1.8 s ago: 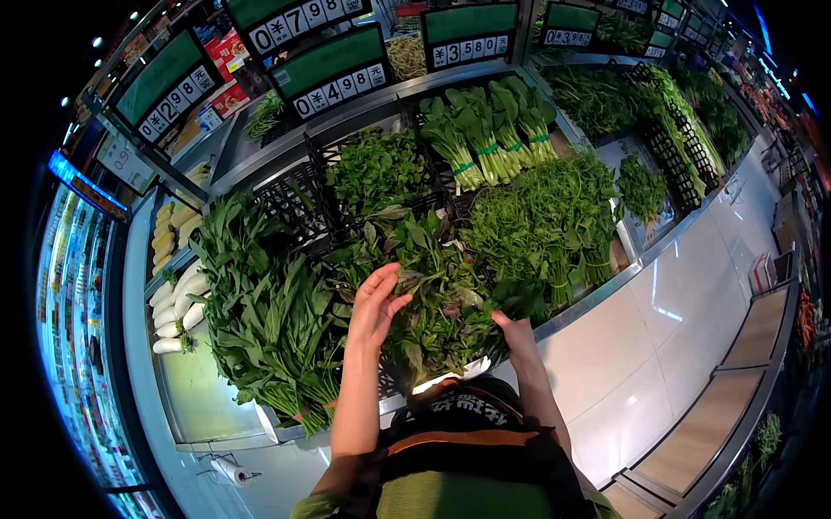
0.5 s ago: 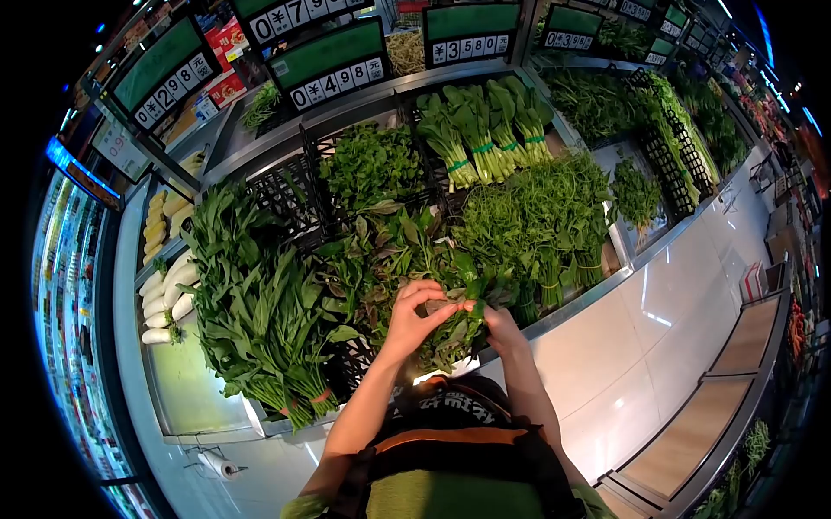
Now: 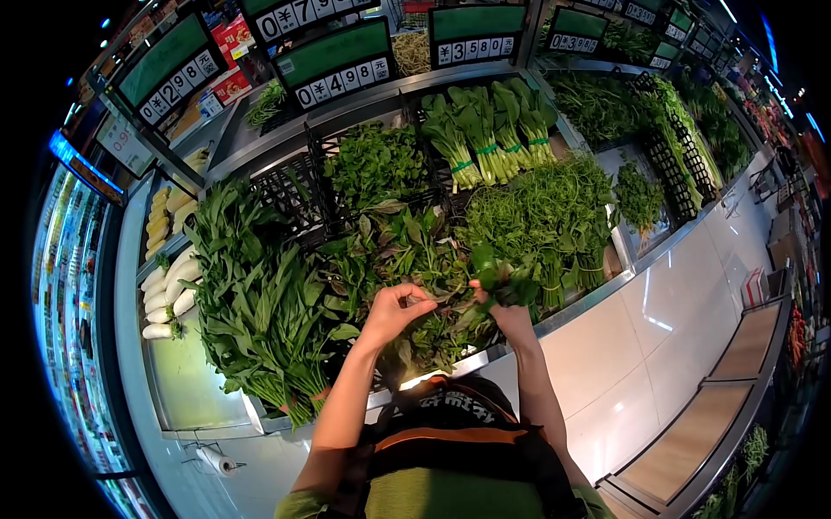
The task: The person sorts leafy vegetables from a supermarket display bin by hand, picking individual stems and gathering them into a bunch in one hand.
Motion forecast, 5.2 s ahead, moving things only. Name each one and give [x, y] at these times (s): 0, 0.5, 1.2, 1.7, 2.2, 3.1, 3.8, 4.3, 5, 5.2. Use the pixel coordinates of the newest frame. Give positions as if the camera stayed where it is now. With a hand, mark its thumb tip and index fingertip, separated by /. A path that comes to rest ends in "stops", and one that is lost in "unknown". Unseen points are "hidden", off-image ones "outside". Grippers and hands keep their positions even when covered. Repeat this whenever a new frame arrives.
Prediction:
bunch of green and purple amaranth: [504, 282] [481, 298] [513, 287] [479, 297] [536, 301] [541, 318] [543, 320] [516, 309] [507, 293] [516, 287]
amaranth sprig with pale leaves: hidden hidden hidden hidden hidden hidden [429, 226] [445, 289] [454, 299] [438, 295]
left hand: [432, 304]/[428, 304] [430, 305]/[426, 302] [429, 300]/[422, 296] [446, 318]/[441, 310] [447, 312]/[463, 282] [411, 237]/[430, 216] [432, 258]/[429, 254] [440, 284]/[433, 277] [445, 306]/[436, 302] [425, 295]/[421, 292]
right hand: [482, 293]/[477, 283] [458, 317]/[457, 303] [490, 296]/[492, 289] [457, 309]/[462, 300] [533, 295]/[541, 286] [542, 312]/[540, 306] [538, 324]/[537, 318] [496, 312]/[496, 304] [474, 296]/[475, 285] [493, 288]/[493, 283]

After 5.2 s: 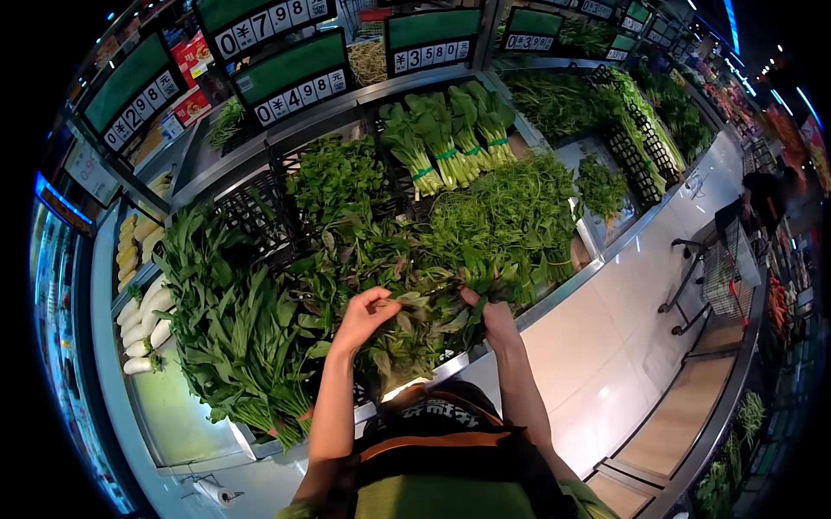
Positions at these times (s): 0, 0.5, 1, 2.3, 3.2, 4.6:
bunch of green and purple amaranth: [487, 288] [485, 298] [501, 313] [512, 314] [498, 328] [506, 325]
amaranth sprig with pale leaves: [410, 304] [388, 284] [425, 281] hidden hidden hidden
left hand: [398, 305]/[393, 302] [377, 282]/[378, 281] [419, 298]/[418, 278] [358, 251]/[355, 241] [375, 282]/[377, 278] [366, 273]/[366, 261]
right hand: [463, 292]/[463, 286] [483, 285]/[477, 280] [509, 298]/[502, 295] [527, 304]/[522, 299] [500, 323]/[491, 322] [504, 314]/[498, 313]

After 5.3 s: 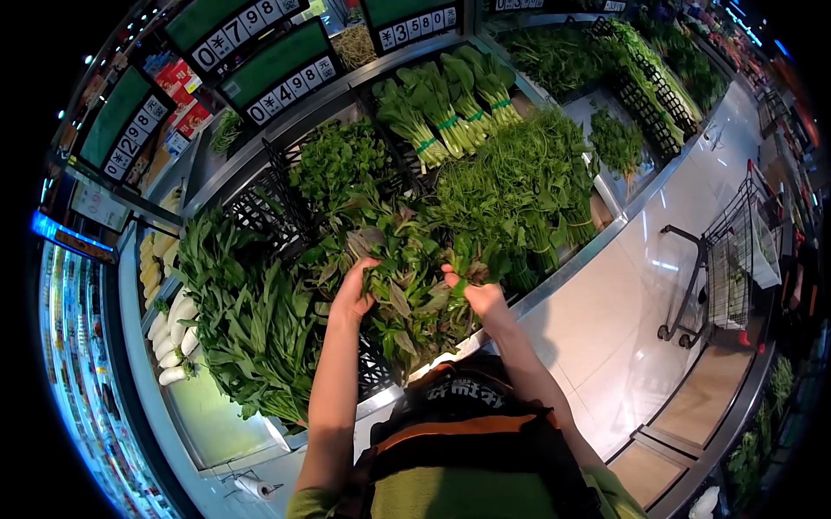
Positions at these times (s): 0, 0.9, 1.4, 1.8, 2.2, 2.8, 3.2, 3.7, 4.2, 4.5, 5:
bunch of green and purple amaranth: [478, 265] [479, 238] [500, 237] [489, 249] [471, 265] [529, 256] [528, 273] [525, 283] [522, 280] [522, 281] [479, 264]
broad-leaved amaranth stem: hidden hidden hidden hidden hidden hidden hidden hidden hidden [407, 224] [392, 261]
left hand: [374, 259]/[381, 257] [363, 251]/[342, 227] [437, 265]/[441, 263] [434, 270]/[434, 265] [434, 280]/[434, 273] [372, 243]/[369, 237] [416, 263]/[410, 259] [437, 239]/[407, 240] [430, 242]/[409, 246] [424, 235]/[415, 241] [408, 277]/[409, 270]
right hand: [451, 279]/[448, 267] [452, 247]/[452, 248] [475, 243]/[472, 240] [460, 272]/[467, 247] [465, 291]/[469, 261] [525, 245]/[524, 237] [524, 259]/[524, 247] [515, 273]/[516, 262] [508, 278]/[508, 268] [511, 279]/[511, 268] [450, 281]/[451, 273]

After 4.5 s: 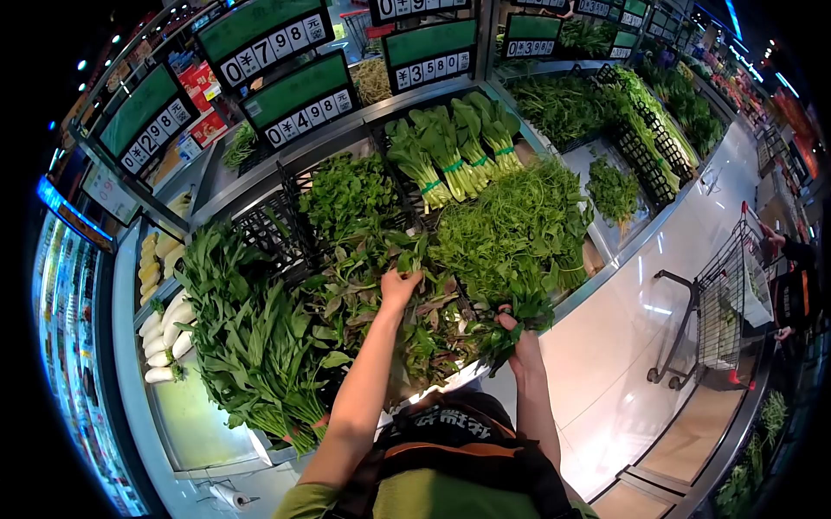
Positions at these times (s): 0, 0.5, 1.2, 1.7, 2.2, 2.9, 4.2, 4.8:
bunch of green and purple amaranth: [512, 320] [472, 302] [475, 305] [464, 304] [468, 304] [471, 295] [477, 305] [484, 300]
broad-leaved amaranth stem: [408, 261] [391, 294] [385, 277] [422, 289] [427, 295] [436, 305] hidden hidden
left hand: [422, 272]/[414, 277] [406, 310]/[406, 303] [394, 298]/[402, 289] [416, 303]/[404, 282] [408, 305]/[414, 298] [413, 313]/[421, 314] [434, 324]/[435, 311] [433, 331]/[439, 318]
right hand: [502, 318]/[502, 308] [444, 316]/[446, 309] [450, 310]/[449, 308] [435, 313]/[436, 304] [440, 317]/[441, 306] [445, 307]/[446, 292] [462, 321]/[465, 312] [467, 317]/[466, 305]

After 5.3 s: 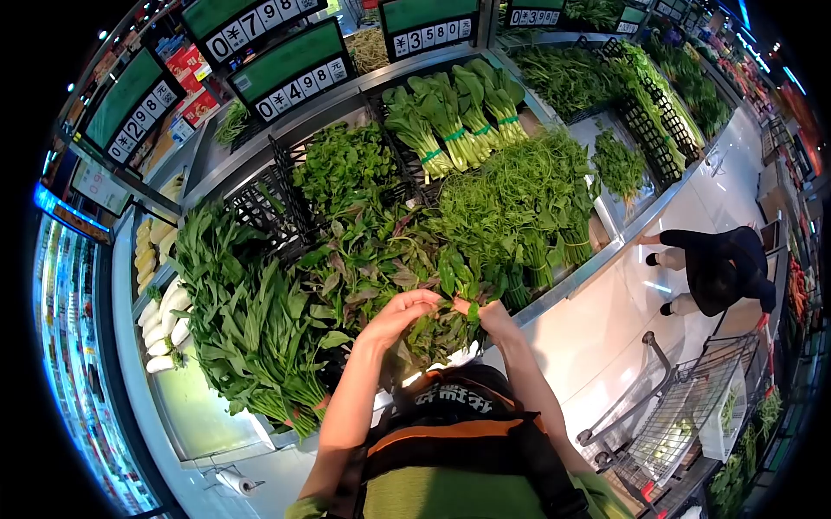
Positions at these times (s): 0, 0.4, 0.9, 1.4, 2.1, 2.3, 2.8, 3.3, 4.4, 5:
bunch of green and purple amaranth: [474, 289] [474, 292] [491, 280] [512, 280] [483, 270] [475, 265] [476, 266] [493, 288] [522, 292] [509, 288]
amaranth stem with purple leaf: hidden hidden hidden [398, 223] [400, 238] [414, 242] [449, 271] hidden hidden hidden
amaranth stem with purple leaf: hidden hidden hidden hidden hidden hidden hidden hidden [414, 225] [432, 243]
left hand: [434, 307]/[440, 298] [438, 317]/[438, 299] [410, 289]/[421, 275] [392, 240]/[386, 238] [392, 244]/[390, 234] [409, 253]/[405, 245] [432, 273]/[434, 261] [436, 307]/[430, 285] [419, 249]/[418, 238] [426, 246]/[419, 251]
right hand: [455, 304]/[455, 295] [454, 307]/[457, 292] [471, 293]/[476, 294] [485, 284]/[487, 280] [453, 274]/[450, 269] [441, 271]/[438, 267] [442, 273]/[444, 265] [480, 305]/[487, 296] [498, 303]/[495, 293] [485, 295]/[478, 294]

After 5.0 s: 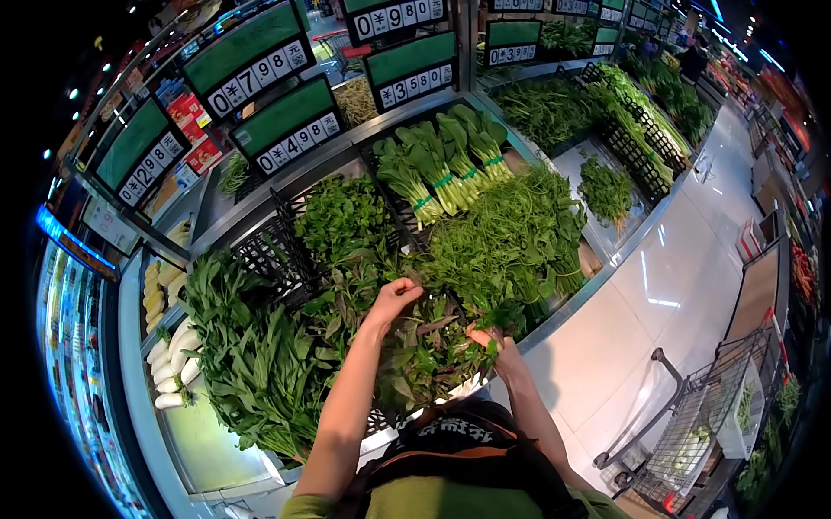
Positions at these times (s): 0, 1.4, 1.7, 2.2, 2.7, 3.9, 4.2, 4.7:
bunch of green and purple amaranth: [500, 322] [474, 321] [474, 325] [477, 317] [468, 317] [515, 334] [515, 333] [493, 332]
amaranth stem with purple leaf: [425, 285] [425, 321] [428, 316] [436, 317] [440, 316] hidden hidden hidden
left hand: [420, 288]/[413, 293] [389, 318]/[390, 312] [411, 329]/[405, 305] [418, 317]/[423, 316] [430, 326]/[432, 315] [412, 363]/[416, 350] [442, 325]/[430, 325] [421, 309]/[420, 305]
right hand: [476, 331]/[471, 330] [464, 317]/[454, 310] [461, 320]/[453, 311] [458, 320]/[457, 312] [443, 337]/[440, 320] [495, 343]/[502, 336] [491, 342]/[499, 334] [480, 347]/[485, 338]

